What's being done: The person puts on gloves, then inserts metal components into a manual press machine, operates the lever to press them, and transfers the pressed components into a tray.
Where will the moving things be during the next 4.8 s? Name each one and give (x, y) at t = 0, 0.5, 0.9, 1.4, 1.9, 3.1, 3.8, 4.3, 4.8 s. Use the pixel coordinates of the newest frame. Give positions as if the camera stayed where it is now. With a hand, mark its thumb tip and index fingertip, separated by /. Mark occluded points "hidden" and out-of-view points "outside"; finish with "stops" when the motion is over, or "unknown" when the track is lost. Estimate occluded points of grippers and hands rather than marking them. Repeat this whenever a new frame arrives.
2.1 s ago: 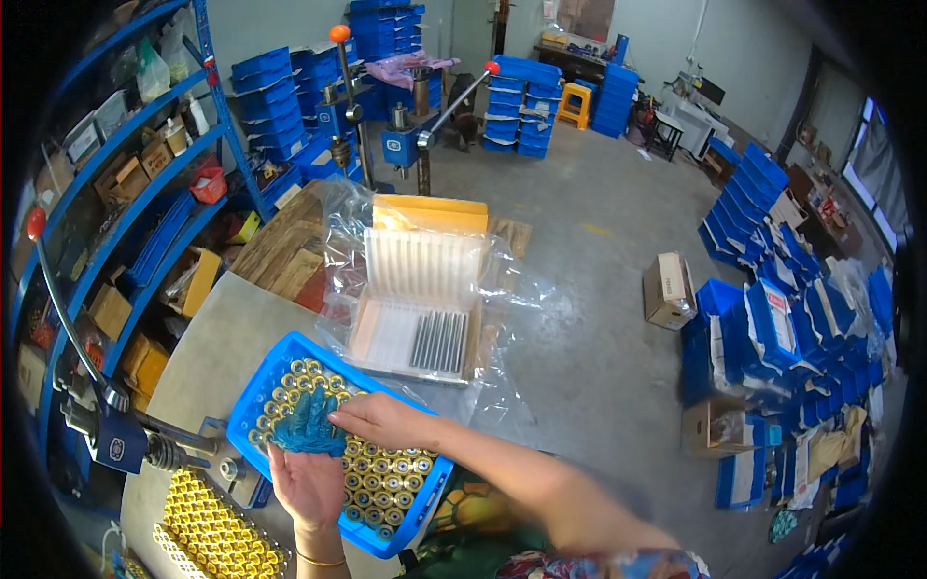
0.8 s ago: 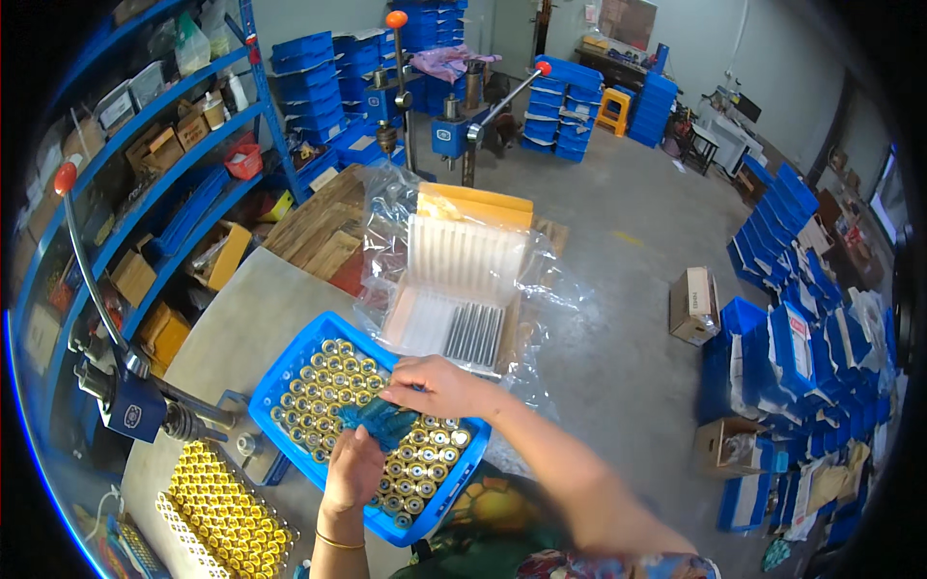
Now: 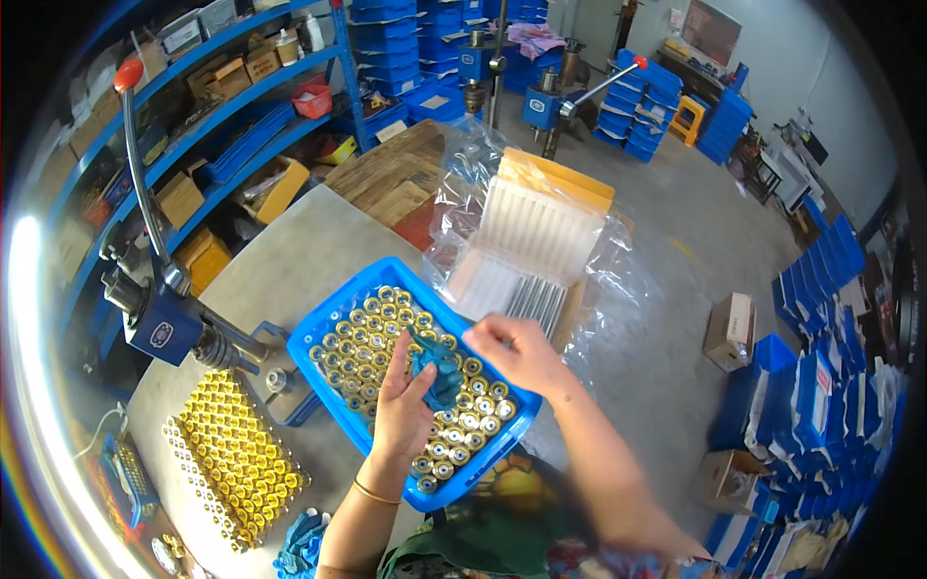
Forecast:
teal rubber glove: (437, 372) (443, 357) (437, 356) (434, 358) (435, 361) (440, 261) (518, 305) (513, 317) hidden
small flat NMB cardboard box: (521, 272) (521, 272) (521, 272) (521, 272) (521, 272) (521, 272) (526, 257) (523, 267) (506, 297)
white ribbed plastic cover: (537, 230) (537, 230) (537, 230) (537, 230) (537, 230) (533, 228) (505, 288) hidden hidden
clear plastic liner bag: (530, 261) (530, 261) (530, 261) (530, 261) (530, 261) (530, 261) (520, 255) (505, 324) (497, 327)
left hand: (433, 368)/(410, 331) (437, 377)/(411, 327) (445, 386)/(420, 327) (432, 381)/(412, 329) (439, 390)/(416, 326) (398, 266)/(413, 265) (517, 342)/(517, 336) (481, 337)/(465, 297) (399, 336)/(394, 304)
right hand: (468, 344)/(471, 342) (452, 358)/(471, 369) (450, 363)/(470, 366) (470, 329)/(481, 361) (453, 366)/(478, 389) (522, 213)/(541, 186) (579, 190)/(596, 157) (572, 217)/(573, 212) (547, 317)/(575, 266)

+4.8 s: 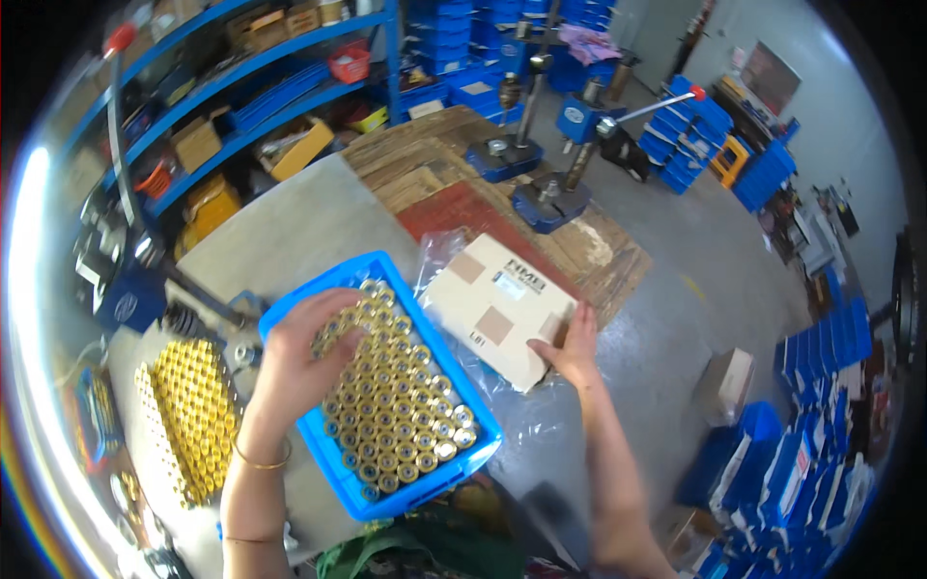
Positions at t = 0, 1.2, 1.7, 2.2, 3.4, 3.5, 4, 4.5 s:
small flat NMB cardboard box: (500, 310) (558, 332) (541, 349) hidden hidden hidden (712, 405) (703, 381)
clear plastic liner bag: (485, 336) (532, 360) (513, 374) hidden hidden hidden (715, 364) (707, 355)
large NMB cardboard carton: (724, 385) (724, 385) (724, 385) hidden hidden hidden (731, 400) (720, 406)
left hand: (363, 343)/(364, 307) (338, 529)/(321, 504) (326, 531)/(315, 506) unknown
right hand: (537, 341)/(579, 294) (602, 340)/(591, 348) (574, 376)/(575, 375) (654, 410)/(645, 400) (732, 472)/(725, 467) (737, 464)/(728, 461) (741, 425)/(731, 428) (724, 410)/(717, 410)

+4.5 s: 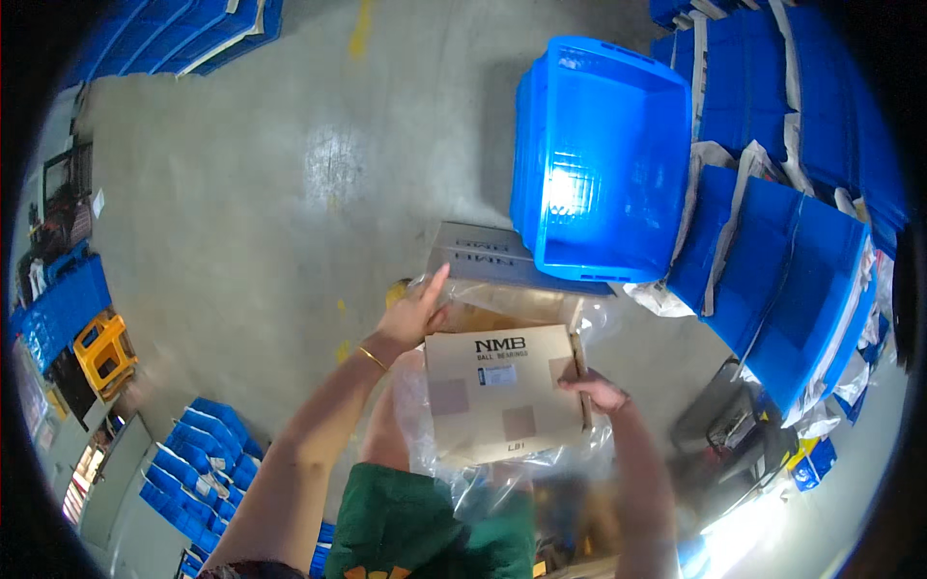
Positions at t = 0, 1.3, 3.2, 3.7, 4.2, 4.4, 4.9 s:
small flat NMB cardboard box: (505, 394) (505, 339) (784, 339) (812, 339) hidden hidden hidden
clear plastic liner bag: (485, 441) (544, 363) (778, 365) (797, 364) hidden hidden hidden
large NMB cardboard carton: (510, 307) (513, 319) (862, 366) (816, 333) hidden hidden hidden
left hand: (439, 316)/(443, 269) (454, 307)/(429, 283) (890, 384)/(848, 344) (425, 421)/(414, 391) (240, 475)/(245, 464) (188, 450)/(197, 442) (251, 502)/(255, 502)
right hand: (562, 383)/(559, 380) (591, 305)/(602, 294) (818, 315)/(824, 302) (861, 355)/(866, 346) (622, 411)/(625, 392) (526, 314)/(537, 266) (58, 250)/(64, 233)

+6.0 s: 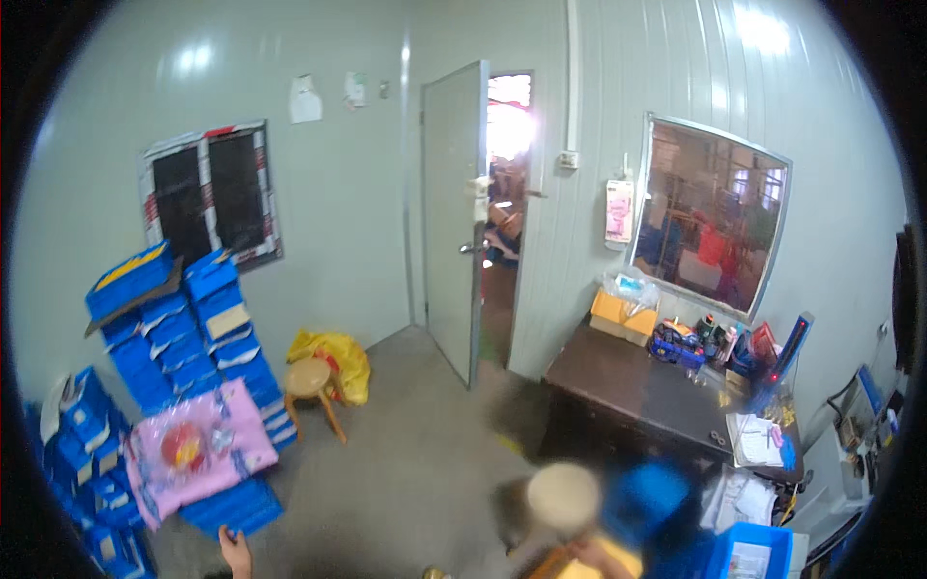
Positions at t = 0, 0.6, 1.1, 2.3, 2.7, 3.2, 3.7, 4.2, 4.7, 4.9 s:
pale green door: (452, 224) (454, 197) (476, 189) hidden hidden hidden hidden hidden hidden hidden
left hand: (233, 540)/(217, 530) (462, 237)/(442, 229) (480, 236)/(469, 227) (489, 406)/(487, 410) (526, 479)/(525, 490) outside outside unknown
right hand: (560, 551)/(560, 552) (563, 445)/(560, 448) (513, 441)/(514, 442) (379, 435)/(371, 436) (368, 495)/(367, 497) (359, 544)/(361, 542) unknown

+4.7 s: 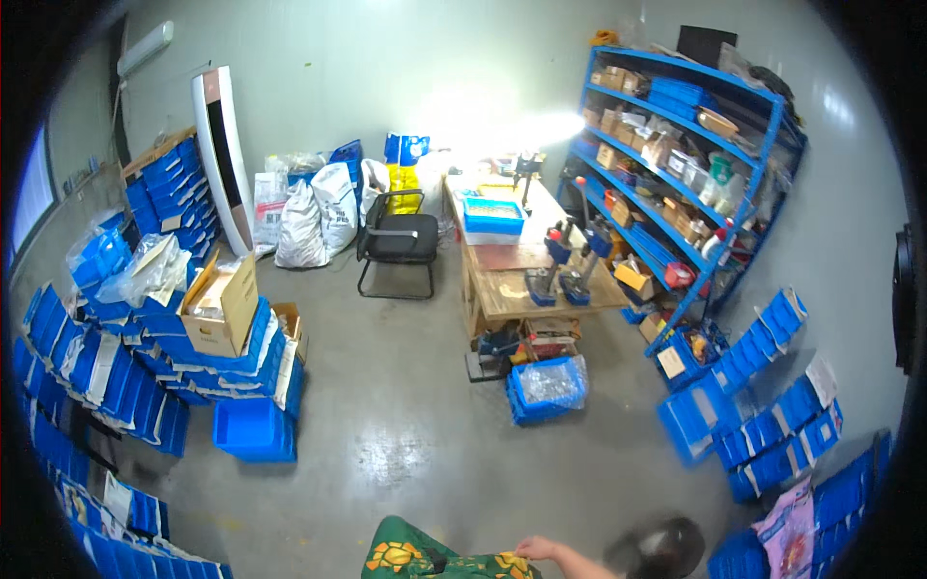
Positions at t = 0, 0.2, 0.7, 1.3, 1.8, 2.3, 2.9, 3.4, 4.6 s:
black mesh armchair: (400, 242) (400, 242) (400, 242) (400, 242) (400, 242) (400, 242) (400, 242) (406, 240) (426, 209)
left hand: (313, 545)/(311, 544) (301, 490)/(300, 491) (346, 254)/(350, 260) unknown
right hand: (509, 554)/(511, 554) (494, 506)/(497, 512) (483, 385)/(488, 398) (487, 299)/(490, 306) (420, 301)/(425, 310) (400, 268)/(405, 267) (394, 259)/(395, 261) (390, 268)/(391, 269) (494, 264)/(500, 276)

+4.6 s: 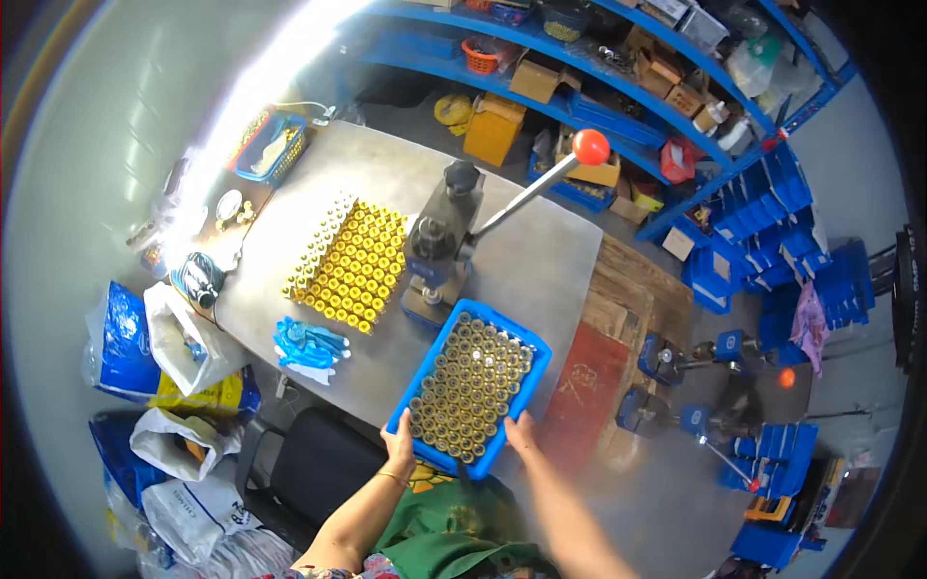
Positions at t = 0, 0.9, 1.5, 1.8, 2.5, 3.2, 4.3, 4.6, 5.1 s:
black mesh armchair: (316, 470) (268, 456) (271, 461) (272, 446) (275, 413) hidden hidden hidden hidden
teal rubber glove: (319, 336) (319, 336) (319, 336) (319, 336) (319, 336) (319, 336) (396, 365) (397, 355) (401, 365)
bright blue rubber glove: (304, 350) (304, 350) (304, 350) (304, 350) (304, 350) (346, 366) (336, 358) stops
white cotton glove: (307, 372) (307, 372) (307, 372) (307, 372) (307, 372) (331, 377) (317, 359) stops
left hand: (409, 410)/(400, 414) (248, 443)/(230, 433) (243, 436)/(220, 437) (252, 417)/(237, 418) (275, 364)/(268, 349) (337, 376)/(344, 354) (383, 351)/(391, 347) (385, 383)/(391, 375) (386, 396)/(389, 394)
right hand: (502, 417)/(516, 413) (446, 521)/(439, 525) (436, 539)/(440, 550) (451, 533)/(455, 547) (427, 493)/(438, 490) (378, 384)/(387, 374) (371, 381)/(375, 372) (390, 381)/(389, 372) (404, 384)/(405, 375)

